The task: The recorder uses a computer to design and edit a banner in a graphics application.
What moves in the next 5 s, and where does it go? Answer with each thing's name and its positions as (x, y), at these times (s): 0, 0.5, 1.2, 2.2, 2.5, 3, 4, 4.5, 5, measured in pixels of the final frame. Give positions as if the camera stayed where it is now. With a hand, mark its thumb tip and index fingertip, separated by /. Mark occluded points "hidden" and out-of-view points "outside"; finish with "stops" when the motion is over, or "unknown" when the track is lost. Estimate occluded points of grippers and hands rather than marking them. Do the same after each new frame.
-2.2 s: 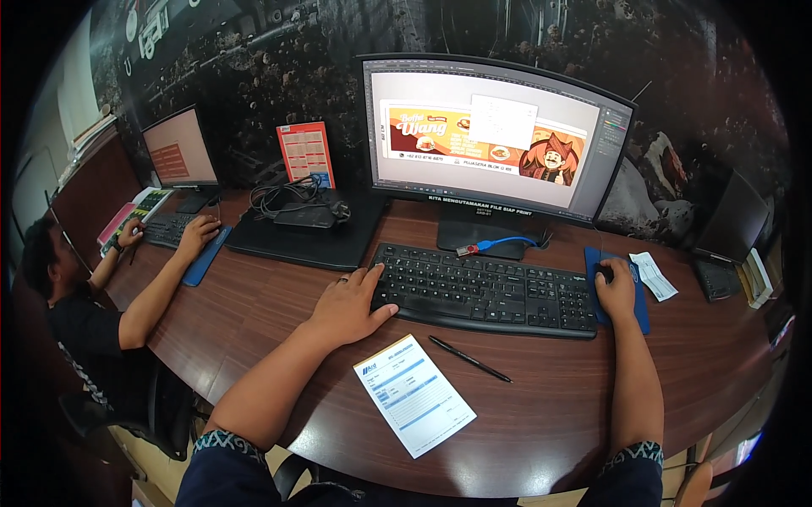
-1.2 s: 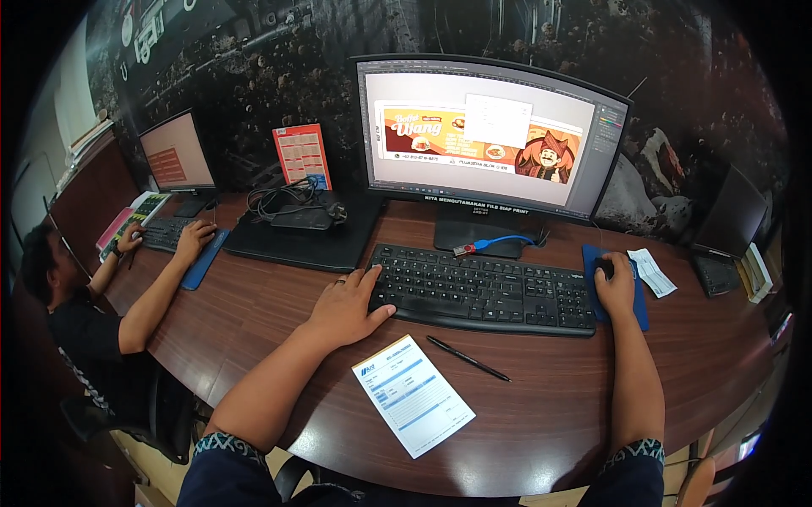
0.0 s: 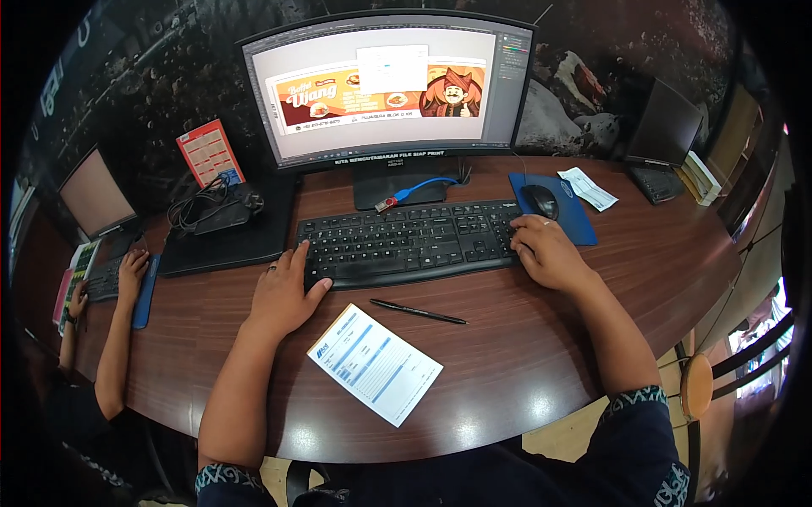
left hand: (326, 283)/(299, 242) (327, 284)/(302, 244) (329, 282)/(301, 243) (334, 285)/(307, 245) (326, 288)/(300, 247) (323, 268)/(318, 256) (322, 277)/(293, 247) stops
right hand: (522, 245)/(517, 243) (526, 253)/(524, 249) (551, 255)/(549, 249) (534, 197)/(539, 184) (531, 201)/(532, 187) stops

